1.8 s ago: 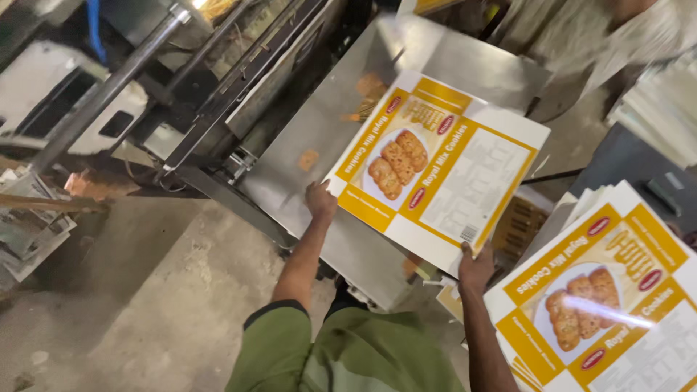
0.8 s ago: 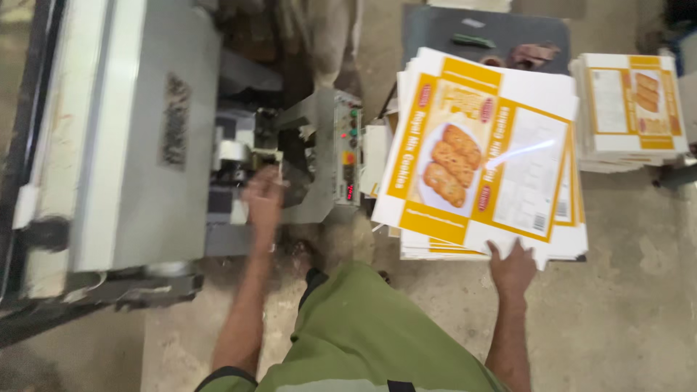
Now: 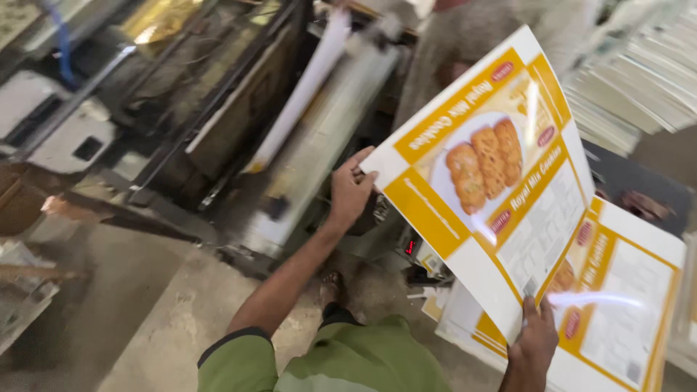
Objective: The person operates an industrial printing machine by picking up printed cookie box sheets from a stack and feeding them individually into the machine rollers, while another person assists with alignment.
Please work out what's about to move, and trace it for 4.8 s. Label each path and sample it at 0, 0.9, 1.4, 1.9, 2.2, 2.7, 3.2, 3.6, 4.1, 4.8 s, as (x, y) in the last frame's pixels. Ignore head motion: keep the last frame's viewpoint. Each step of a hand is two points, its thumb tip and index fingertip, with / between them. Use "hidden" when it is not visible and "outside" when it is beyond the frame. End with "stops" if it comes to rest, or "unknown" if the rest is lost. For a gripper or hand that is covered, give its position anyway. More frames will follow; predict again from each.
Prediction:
printed cookie box sheet: (503, 180) (357, 152) hidden hidden hidden hidden hidden hidden hidden hidden
printed cookie box sheet: (594, 294) (594, 294) (591, 258) (563, 240) (490, 175) (383, 158) (331, 129) hidden hidden hidden
printed cookie box sheet: hidden hidden hidden hidden (585, 291) (585, 291) (585, 291) (571, 270) (553, 243) (395, 174)
left hand: (375, 175)/(372, 152) (265, 174)/(262, 172) (413, 204)/(415, 193) (474, 222)/(472, 208) (375, 174)/(374, 155) (291, 194)/(289, 184) (255, 141)/(256, 140) (445, 230)/(446, 220) (486, 234)/(483, 216) (297, 193)/(296, 182)
right hand: (528, 300)/(534, 291) (409, 216)/(414, 207) (563, 331)/(598, 341) (580, 346)/(620, 363) (528, 291)/(531, 284) (417, 227)/(428, 221) (441, 241)/(440, 220) (606, 345)/(640, 354) (595, 359)/(632, 373) (420, 220)/(433, 213)

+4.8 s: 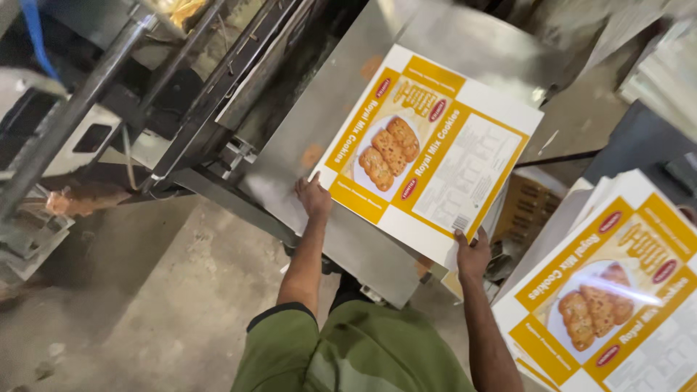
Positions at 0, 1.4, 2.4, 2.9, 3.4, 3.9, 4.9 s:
printed cookie box sheet: (610, 299) (654, 312) (423, 157) hidden hidden hidden hidden
printed cookie box sheet: hidden hidden (616, 298) (679, 331) (638, 310) (554, 210) (383, 115)
left hand: (320, 184)/(320, 170) (547, 275)/(551, 257) (308, 185)/(306, 177) (375, 191)/(379, 183) (511, 296)/(507, 281) (401, 198)/(405, 181) (313, 156)/(313, 147)
right hand: (458, 234)/(474, 227) outside (455, 237)/(464, 232) (606, 348)/(644, 355) (599, 391)/outside (582, 326)/(588, 315) (525, 282)/(534, 268)

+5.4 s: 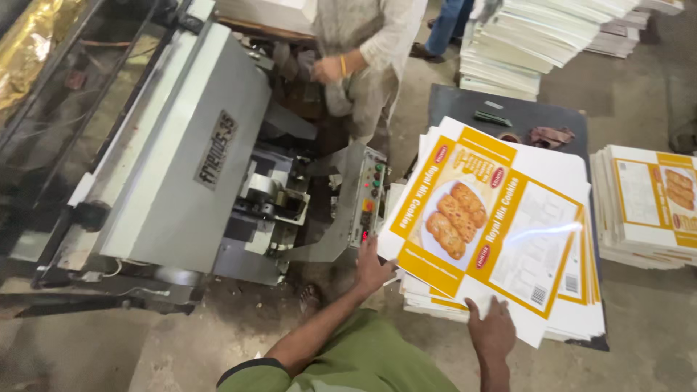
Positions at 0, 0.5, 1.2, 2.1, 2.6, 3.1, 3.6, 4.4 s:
printed cookie box sheet: (485, 223) (444, 197) (306, 182) hidden hidden hidden hidden hidden
printed cookie box sheet: hidden (536, 248) (536, 248) (507, 215) (475, 202) (348, 177) (306, 183) hidden
printed cookie box sheet: hidden hidden hidden hidden hidden (453, 219) (453, 219) (493, 215)
left hand: (395, 258)/(379, 236) (319, 194)/(315, 172) (222, 236)/(218, 227) (387, 237)/(380, 218) (376, 200)/(373, 184) (241, 226)/(240, 216) (208, 229)/(204, 222) (408, 263)/(396, 245)
right hand: (469, 299)/(497, 295) (488, 294)/(498, 278) (346, 227)/(357, 220) (488, 291)/(520, 290) (527, 294)/(531, 288) (364, 217)/(375, 203) (332, 226)/(339, 216) (482, 292)/(504, 290)

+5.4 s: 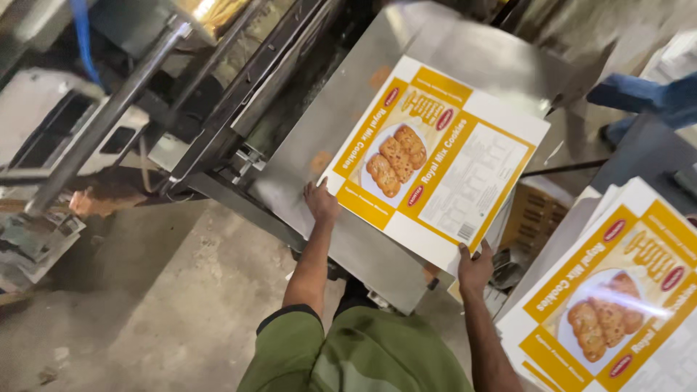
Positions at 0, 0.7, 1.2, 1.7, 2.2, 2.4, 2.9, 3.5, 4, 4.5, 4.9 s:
printed cookie box sheet: (610, 305) (610, 305) (662, 306) (597, 245) (432, 165) (425, 160) hidden hidden hidden hidden hidden
printed cookie box sheet: hidden hidden hidden (624, 315) (624, 315) (624, 315) (694, 341) (643, 291) (530, 195) (441, 160) (390, 123)
left hand: (328, 189)/(327, 176) (298, 152)/(304, 141) (525, 305)/(522, 277) (466, 216)/(470, 193) (330, 193)/(330, 181) (312, 188)/(312, 179) (341, 184)/(346, 175) (524, 288)/(521, 274) (394, 198)/(396, 180) (328, 185)/(327, 174) (310, 147)/(313, 139)
right hand: (464, 247)/(483, 241) (541, 349)/(549, 332) (586, 381)/outside (609, 365)/(621, 355) (467, 241)/(485, 235) (457, 241)/(467, 234) (584, 326)/(610, 324) (625, 389)/outside (569, 310)/(578, 298) (468, 248)/(478, 241) (487, 258)/(493, 243)

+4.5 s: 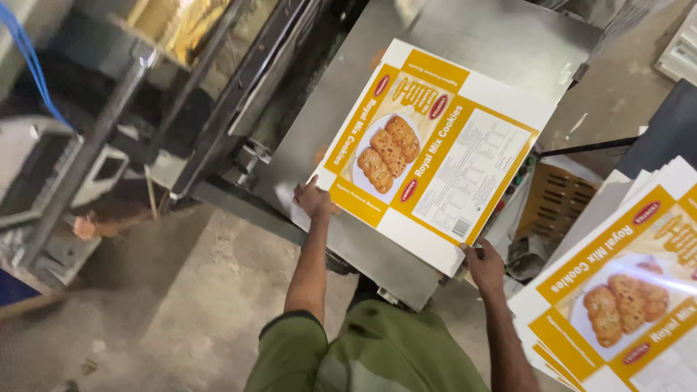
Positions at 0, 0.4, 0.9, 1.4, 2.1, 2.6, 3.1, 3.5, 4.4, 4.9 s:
printed cookie box sheet: (430, 155) (371, 121) hidden hidden hidden hidden hidden hidden hidden hidden
printed cookie box sheet: (626, 294) (626, 294) (626, 284) (633, 280) (435, 161) (384, 119) hidden hidden hidden hidden
printed cookie box sheet: hidden hidden hidden (641, 305) (641, 305) (641, 305) (617, 262) (587, 243) (432, 160) hidden
printed cookie box sheet: hidden hidden hidden hidden hidden hidden hidden hidden (633, 303) (678, 303)
left hand: (316, 187)/(314, 176) (288, 152)/(291, 144) (508, 289)/(505, 265) (527, 240)/(532, 217) (329, 189)/(327, 177) (301, 153)/(302, 144) (535, 285)/(528, 260) (543, 244)/(545, 223) (322, 182)/(321, 171) (343, 178)/(348, 169)
right hand: (461, 246)/(472, 238) (476, 260)/(482, 242) (592, 370)/(627, 382) outside/(635, 379) (473, 234)/(487, 225) (518, 274)/(529, 255) (606, 368)/(638, 380) (640, 387)/(651, 386) (470, 236)/(479, 229) (596, 317)/(633, 319)

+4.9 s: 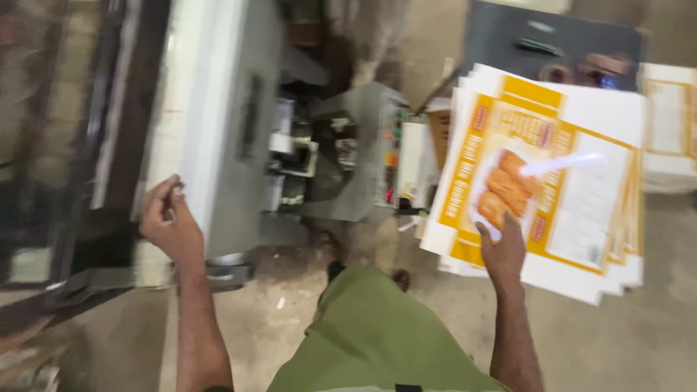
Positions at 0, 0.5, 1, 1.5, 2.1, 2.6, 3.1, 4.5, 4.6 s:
printed cookie box sheet: (528, 180) (522, 169) (410, 126) (303, 124) hidden hidden hidden hidden hidden
printed cookie box sheet: hidden hidden (544, 183) (544, 183) (544, 183) (519, 155) (446, 106) hidden hidden
printed cookie box sheet: hidden hidden hidden hidden hidden hidden (564, 185) (555, 150) (547, 149)
left hand: (183, 196)/(184, 186) (418, 215)/(411, 200) (282, 176)/(269, 152) (225, 198)/(218, 187) (166, 185)/(167, 174) (435, 209)/(422, 189) (323, 153)/(311, 123) (358, 168)/(358, 157) (416, 191)/(410, 182)
right hand: (476, 221)/(505, 209) (509, 259)/(532, 253) (492, 219)/(495, 206) (373, 183)/(382, 172) (442, 200)/(456, 183) (514, 245)/(537, 243) (516, 209)/(517, 196) (584, 213)/(603, 208) (551, 232)/(586, 225)

